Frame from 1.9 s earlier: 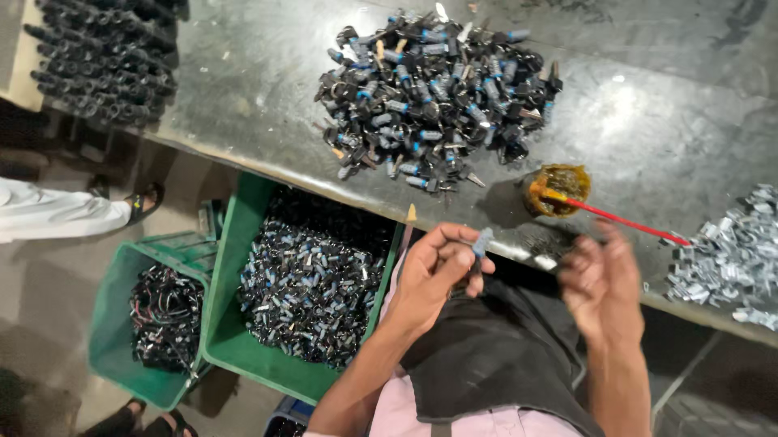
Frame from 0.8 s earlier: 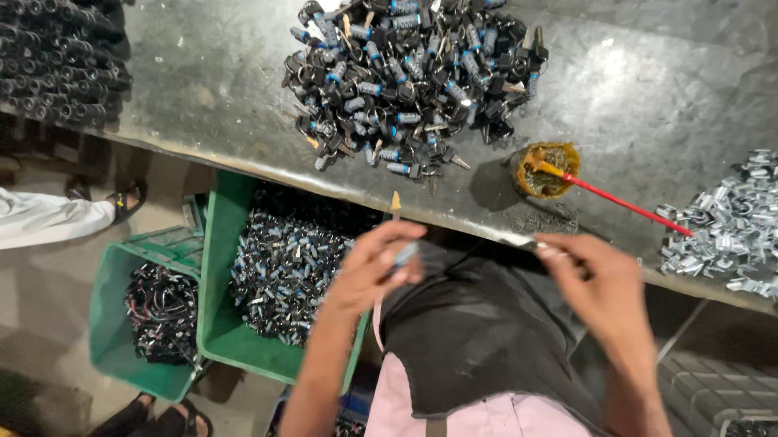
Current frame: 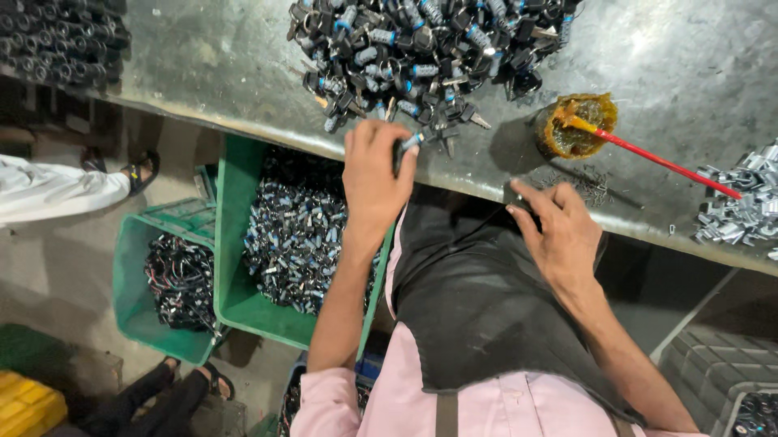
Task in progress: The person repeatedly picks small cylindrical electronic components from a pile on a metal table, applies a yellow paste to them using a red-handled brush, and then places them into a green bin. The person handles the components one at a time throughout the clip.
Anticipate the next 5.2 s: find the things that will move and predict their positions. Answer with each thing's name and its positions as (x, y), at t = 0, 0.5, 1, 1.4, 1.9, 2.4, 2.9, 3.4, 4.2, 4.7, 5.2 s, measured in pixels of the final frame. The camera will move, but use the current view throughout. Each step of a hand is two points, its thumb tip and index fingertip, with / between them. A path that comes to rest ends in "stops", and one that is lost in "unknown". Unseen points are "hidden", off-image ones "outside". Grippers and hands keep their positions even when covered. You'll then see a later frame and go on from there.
red-handled brush: (652, 158) (652, 158) (652, 158) (652, 158) (652, 158) (652, 158) (710, 174) (696, 186) (658, 168) stops
grey-blue lock cylinder with key: (410, 143) (472, 207) (483, 207) (486, 173) (499, 204) (508, 209) (522, 169) (524, 161) hidden hidden hidden
grey-blue lock cylinder with key: hidden hidden hidden hidden hidden hidden hidden hidden (397, 107) (441, 189) (490, 202)
left hand: (413, 152)/(404, 139) (493, 214)/(495, 215) (499, 212)/(495, 208) (490, 180)/(497, 163) (493, 208)/(505, 197) (498, 213)/(514, 205) (503, 174)/(512, 166) (502, 166)/(517, 164) (411, 121)/(414, 104) (436, 180)/(450, 174) (481, 209)/(491, 197)
right hand: (511, 212)/(517, 185) (513, 230)/(521, 221) (503, 234)/(503, 226) (520, 206)/(530, 201) (513, 211)/(521, 204) (520, 223)/(540, 208) (696, 165)/(694, 164) (687, 174)/(682, 170) (481, 203)/(486, 172) (510, 196)/(518, 196) (503, 210)/(515, 204)

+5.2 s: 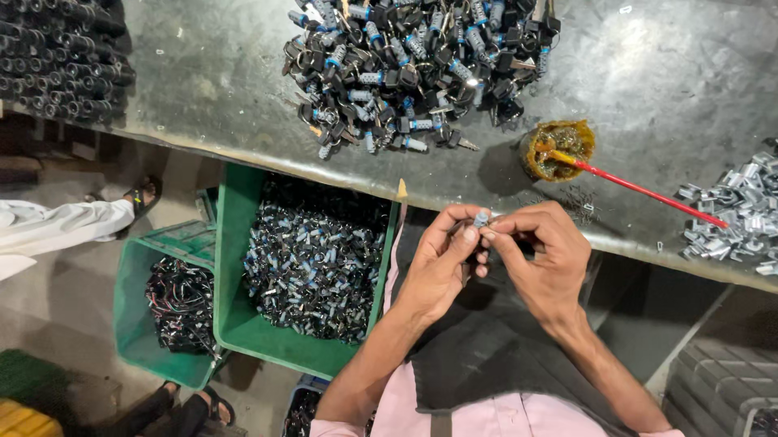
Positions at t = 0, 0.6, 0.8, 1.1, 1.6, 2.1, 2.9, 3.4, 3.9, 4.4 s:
red-handled brush: (638, 189) (655, 183) (689, 188) (677, 205) (625, 161) stops
grey-blue lock cylinder with key: (479, 223) (488, 200) (508, 176) (512, 177) (379, 259) hidden hidden hidden hidden hidden
grey-blue lock cylinder with key: (413, 144) (413, 144) (413, 144) (413, 144) (413, 144) (415, 144) (452, 213) (468, 212) (479, 222) (484, 230)
left hand: (470, 231)/(480, 218) (474, 212)/(480, 200) (491, 184)/(502, 178) (492, 181)/(506, 178) (380, 249)/(383, 237) (414, 149)/(419, 135) (458, 218)/(476, 215) (482, 213)/(470, 212) (471, 228)/(481, 217) (476, 234)/(489, 225)
right hand: (491, 232)/(502, 225) (659, 185)/(651, 175) (678, 187)/(677, 183) (669, 197)/(670, 192) (545, 233)/(544, 214) (496, 228)/(500, 197) (493, 238)/(500, 228) (491, 238)/(494, 230) (493, 235)/(503, 228) (497, 241)/(506, 232)

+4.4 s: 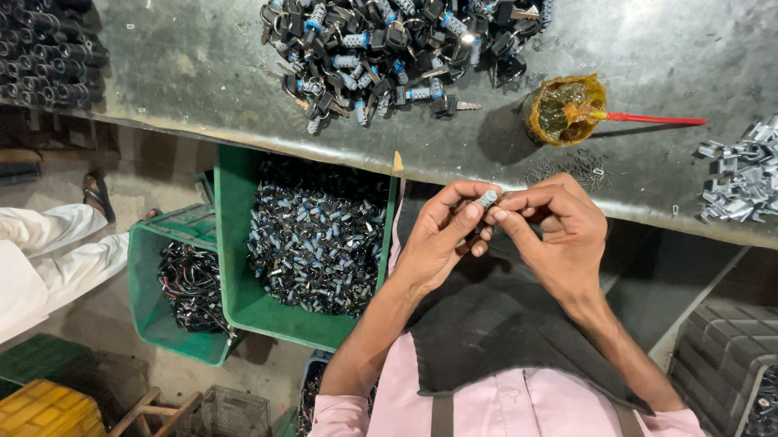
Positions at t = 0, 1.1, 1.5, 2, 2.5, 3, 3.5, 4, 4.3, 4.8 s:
red-handled brush: (642, 119) (642, 119) (642, 119) (712, 143) (693, 180) (657, 150) stops
grey-blue lock cylinder with key: (485, 202) (501, 220) (506, 226) (491, 196) (518, 164) (375, 245) hidden hidden hidden hidden
grey-blue lock cylinder with key: hidden hidden hidden hidden hidden hidden hidden (318, 113) (380, 104) (276, 14)
left hand: (477, 206)/(491, 195) (489, 222)/(506, 215) (491, 227)/(511, 222) (476, 203)/(483, 191) (495, 167)/(511, 164) (376, 249)/(379, 236) (418, 95)/(416, 81) (328, 108)/(324, 96) (381, 104)/(375, 89) outside
right hand: (500, 212)/(509, 202) (510, 228)/(528, 206) (526, 229)/(536, 201) (709, 135)/(699, 136) (692, 174)/(681, 176) (495, 212)/(495, 180) (473, 195)/(470, 166) (535, 196)/(541, 188) (491, 167)/(491, 159) (497, 206)/(496, 199)

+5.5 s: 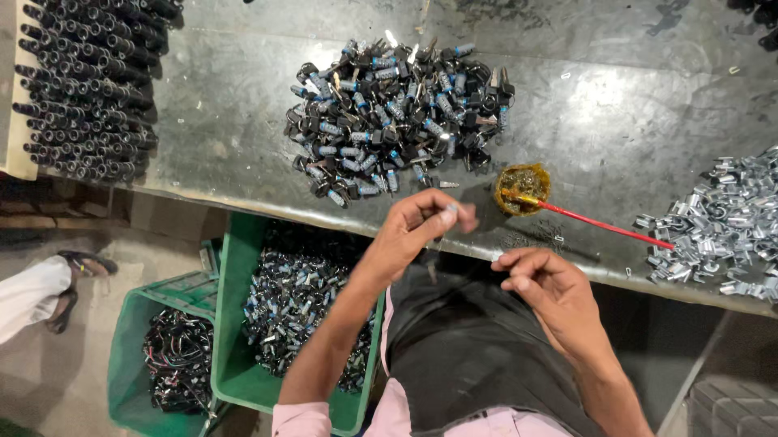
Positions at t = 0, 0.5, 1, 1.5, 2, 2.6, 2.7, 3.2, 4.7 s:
red-handled brush: (596, 222) (596, 222) (596, 222) (642, 241) (597, 222) (597, 222) (597, 222) (597, 222) (625, 242)
grey-blue lock cylinder with key: (449, 215) (474, 256) (469, 265) (485, 215) (420, 301) hidden hidden hidden hidden
grey-blue lock cylinder with key: hidden hidden hidden hidden hidden (418, 177) (412, 182) (462, 263) (489, 211)
left hand: (452, 211)/(463, 215) (468, 264)/(479, 251) (460, 271)/(475, 258) (469, 222)/(481, 219) (412, 290)/(417, 275) (424, 179)/(412, 170) (421, 185)/(410, 177) (453, 259)/(475, 253) (471, 218)/(484, 215)
right hand: (515, 283)/(515, 277) (487, 268)/(494, 259) (550, 268)/(561, 235) (622, 234)/(618, 230) (553, 253)/(549, 240) (488, 252)/(499, 228) (477, 262)/(484, 232) (484, 279)/(489, 270) (632, 236)/(628, 236)

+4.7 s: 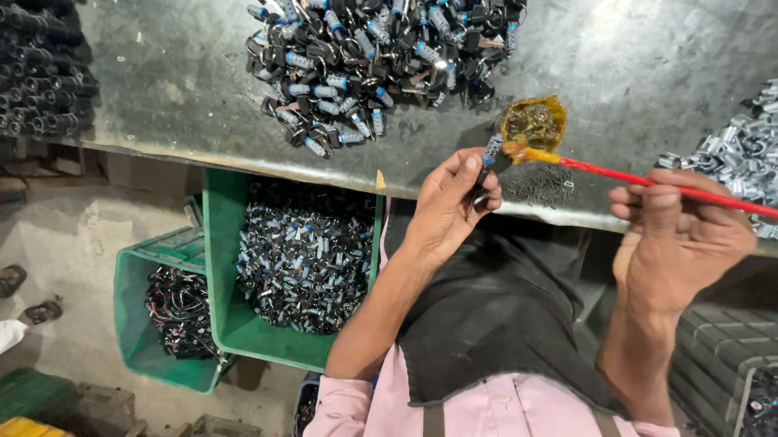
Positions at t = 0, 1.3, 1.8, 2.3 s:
red-handled brush: (648, 185) (614, 158) stops
grey-blue lock cylinder with key: hidden (382, 113) (371, 118) (412, 189)
left hand: (470, 162)/(485, 158) (387, 122)/(376, 108) (375, 121)/(362, 109) (422, 189)/(426, 181)
right hand: (658, 178)/(653, 178) (525, 188)/(535, 170) (503, 214)/(514, 183) (467, 217)/(473, 192)

